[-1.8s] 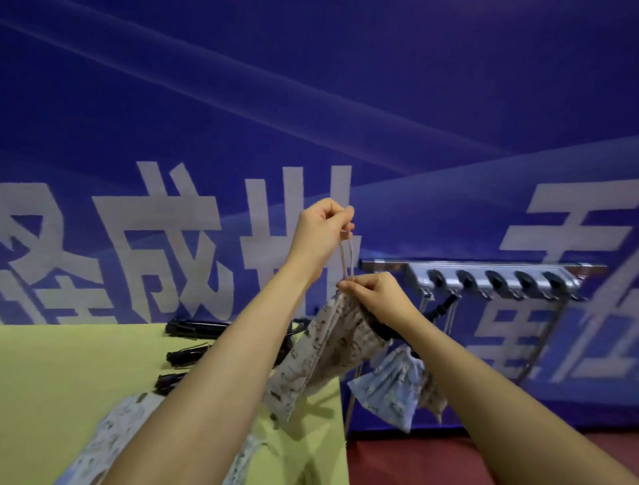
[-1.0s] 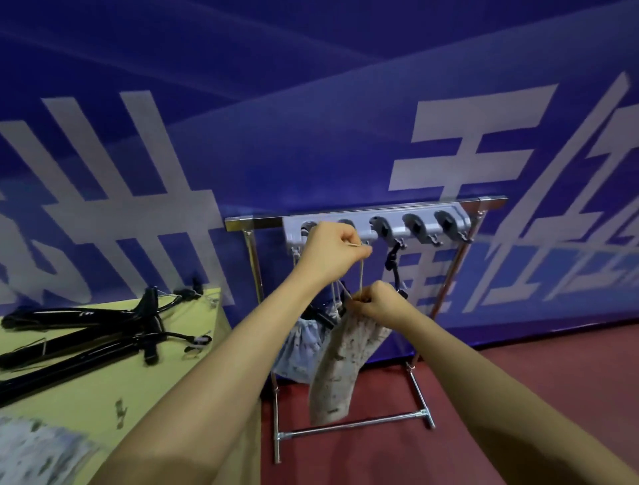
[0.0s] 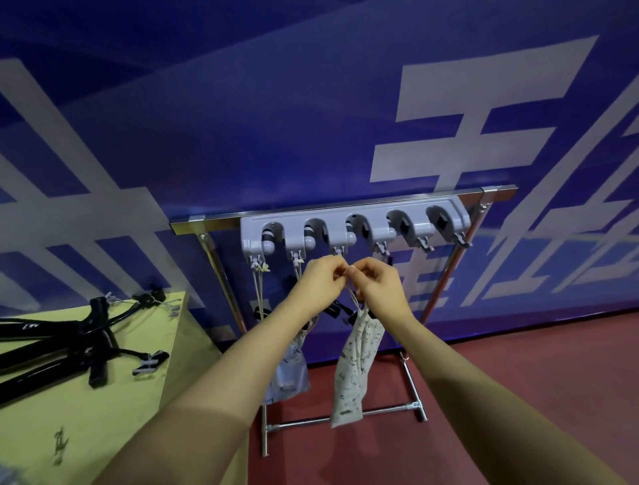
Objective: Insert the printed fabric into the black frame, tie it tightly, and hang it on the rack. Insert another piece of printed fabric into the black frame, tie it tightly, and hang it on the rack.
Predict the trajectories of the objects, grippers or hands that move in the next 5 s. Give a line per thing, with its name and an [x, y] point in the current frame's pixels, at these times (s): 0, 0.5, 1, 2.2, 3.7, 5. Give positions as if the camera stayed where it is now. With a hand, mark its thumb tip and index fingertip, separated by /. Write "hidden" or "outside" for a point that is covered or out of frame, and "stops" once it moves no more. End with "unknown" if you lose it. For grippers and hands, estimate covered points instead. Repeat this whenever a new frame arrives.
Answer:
cream printed drawstring bag with black pump: [355, 368] [343, 343] [322, 349] stops
white animal-print drawstring bag: outside outside outside outside [76, 404] [14, 445]
left hand: [341, 274]/[348, 275] [328, 259]/[335, 268] [310, 273]/[317, 270] outside outside outside
right hand: [352, 267]/[349, 278] [347, 255]/[346, 269] [329, 280]/[331, 286] outside outside outside

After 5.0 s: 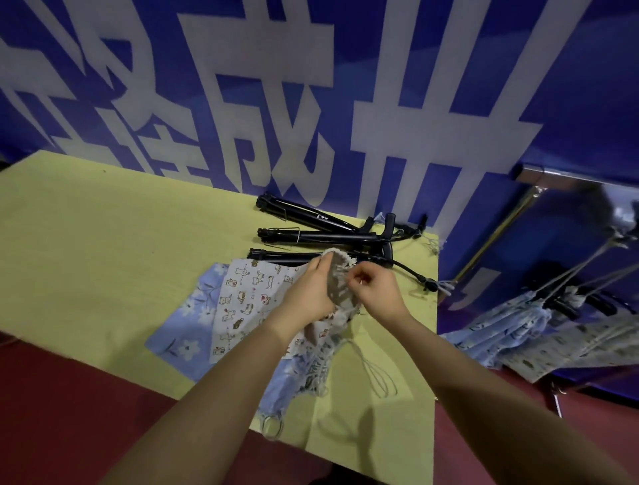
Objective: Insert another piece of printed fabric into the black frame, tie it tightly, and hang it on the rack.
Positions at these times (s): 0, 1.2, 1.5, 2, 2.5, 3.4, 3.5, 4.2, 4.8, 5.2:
white animal-print drawstring bag: [265, 300] [303, 277] [303, 276] [292, 287] [271, 322] [255, 289] [253, 285] [282, 299] [275, 321] [267, 313]
black hand pump: [324, 238] [318, 238] [318, 241] [333, 215] [334, 243] [343, 267] [341, 263] [314, 223] [301, 216] [283, 220]
left hand: [335, 305]/[334, 249] [314, 245]/[311, 235] [311, 243]/[306, 234] [305, 251]/[304, 232] [290, 272]/[286, 243] [314, 281]/[332, 226] [319, 275]/[330, 225] [311, 244]/[295, 237] [305, 245]/[298, 221] [290, 239]/[277, 232]
right hand: [349, 279]/[348, 282] [337, 243]/[340, 228] [338, 243]/[339, 229] [350, 223]/[346, 202] [369, 273]/[365, 250] [354, 274]/[355, 256] [344, 272]/[347, 250] [334, 237]/[350, 230] [295, 240]/[293, 211] [323, 256]/[326, 264]

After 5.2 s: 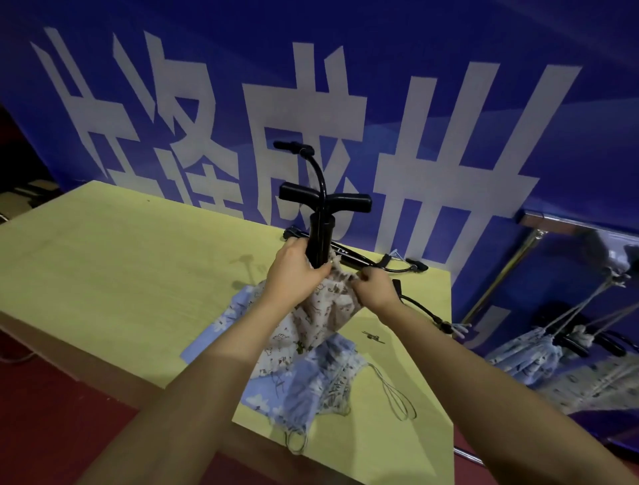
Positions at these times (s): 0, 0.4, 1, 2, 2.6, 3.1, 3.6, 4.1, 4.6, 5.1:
white animal-print drawstring bag: [312, 318] [306, 312] [300, 317] [306, 304] [303, 318] [309, 321] [311, 314] [313, 307] [319, 295] [311, 297]
black hand pump: [319, 245] [313, 235] [297, 237] [297, 220] [306, 239] [313, 240] [314, 246] [311, 244] [306, 237] [314, 227]
left hand: [329, 259]/[317, 253] [324, 234]/[304, 233] [307, 239]/[288, 239] [312, 226]/[308, 225] [321, 248]/[316, 244] [328, 251]/[323, 247] [322, 259]/[319, 261] [320, 259]/[316, 248] [315, 249]/[306, 232] [313, 228]/[301, 191]
right hand: [352, 278]/[355, 286] [335, 235]/[323, 234] [329, 277]/[327, 276] [335, 228]/[330, 234] [348, 257]/[351, 259] [353, 252]/[349, 256] [384, 228]/[377, 239] [382, 221]/[370, 229] [388, 220]/[381, 221] [353, 208]/[351, 211]

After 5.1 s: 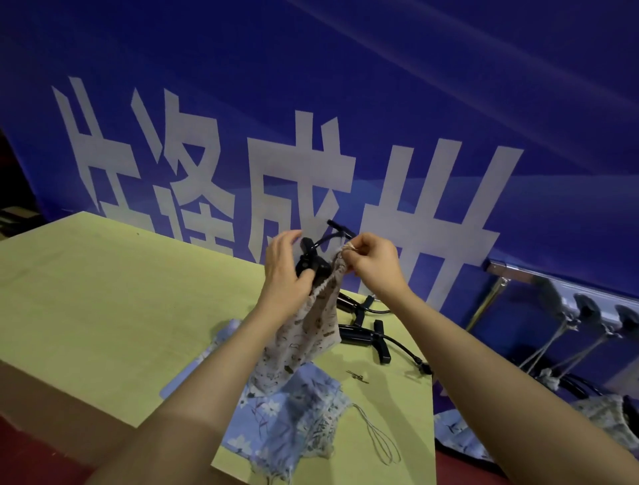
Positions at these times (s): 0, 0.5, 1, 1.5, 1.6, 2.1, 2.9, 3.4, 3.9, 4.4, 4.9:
white animal-print drawstring bag: [305, 330] [309, 356] [310, 360] [321, 362] [321, 362] [392, 326] [596, 462] [624, 479] [628, 478] [609, 460] [623, 462]
black hand pump: [310, 265] [358, 295] [357, 283] [362, 271] [360, 269] hidden hidden outside outside outside outside
left hand: [309, 266]/[299, 233] [342, 256]/[333, 259] [348, 258]/[344, 267] [357, 269]/[351, 278] [356, 268]/[350, 276] [416, 223]/[400, 229] outside outside outside outside outside
right hand: [345, 250]/[343, 252] [355, 238]/[356, 249] [379, 212]/[368, 220] [395, 191]/[395, 201] [400, 188]/[399, 198] [477, 128]/[471, 149] outside outside outside outside outside

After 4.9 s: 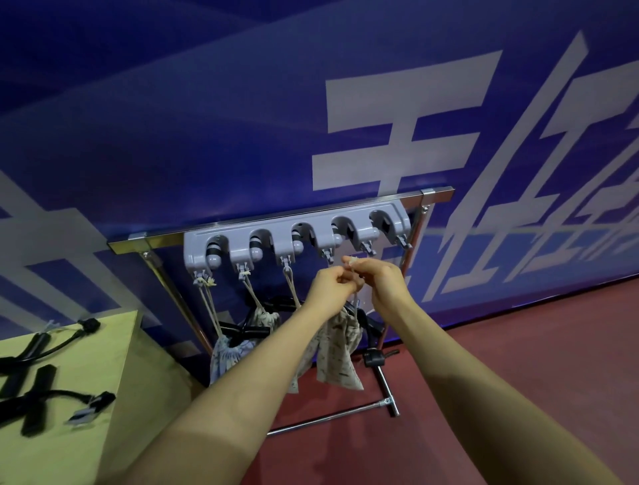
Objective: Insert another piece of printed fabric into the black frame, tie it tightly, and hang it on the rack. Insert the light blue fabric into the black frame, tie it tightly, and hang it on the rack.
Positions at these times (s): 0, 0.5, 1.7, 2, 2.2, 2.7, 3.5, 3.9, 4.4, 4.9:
white animal-print drawstring bag: [339, 350] [339, 366] [332, 355] stops
black hand pump: [369, 338] [346, 326] [341, 322] [341, 322] [341, 322] hidden hidden hidden hidden hidden
left hand: [358, 282]/[359, 282] [324, 263]/[329, 269] [224, 312]/[230, 319] [57, 371]/[58, 383] outside outside outside outside outside outside
right hand: [354, 268]/[345, 263] [345, 258]/[342, 255] [250, 307]/[246, 312] [97, 359]/[88, 371] outside outside outside outside outside outside

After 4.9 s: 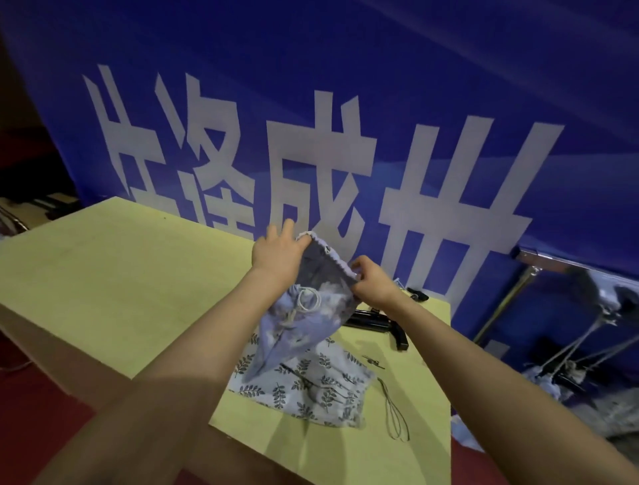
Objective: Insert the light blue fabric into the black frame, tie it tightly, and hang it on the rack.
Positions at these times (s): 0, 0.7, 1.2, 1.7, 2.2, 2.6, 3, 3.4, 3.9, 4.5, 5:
light blue floral drawstring bag: [305, 305] [336, 347] [335, 355] [338, 358] [329, 363] [337, 353] [333, 352] [333, 353] [333, 352] [331, 328] [341, 330]
black hand pump: [364, 320] [364, 320] [364, 320] [364, 320] [364, 320] [364, 320] [350, 314] [345, 309] [360, 278] [376, 273] [380, 255]
small metal inflation needle: [372, 362] hidden hidden [390, 356] [355, 333] hidden hidden hidden hidden hidden hidden
left hand: [285, 257]/[305, 228] [318, 309]/[325, 285] [327, 321]/[331, 298] [330, 326]/[338, 300] [348, 332]/[349, 302] [334, 310]/[333, 294] [335, 309]/[331, 308] [332, 310]/[331, 310] [331, 307]/[331, 286] [325, 265]/[303, 228] [348, 263]/[353, 238]
right hand: [350, 286]/[348, 273] [389, 330]/[381, 328] [377, 363]/[378, 364] [396, 352]/[391, 358] [355, 330]/[353, 330] [381, 312]/[377, 306] [363, 322]/[356, 306] [361, 317]/[355, 304] [375, 300]/[380, 279] [393, 304]/[399, 281] [383, 296]/[385, 249]

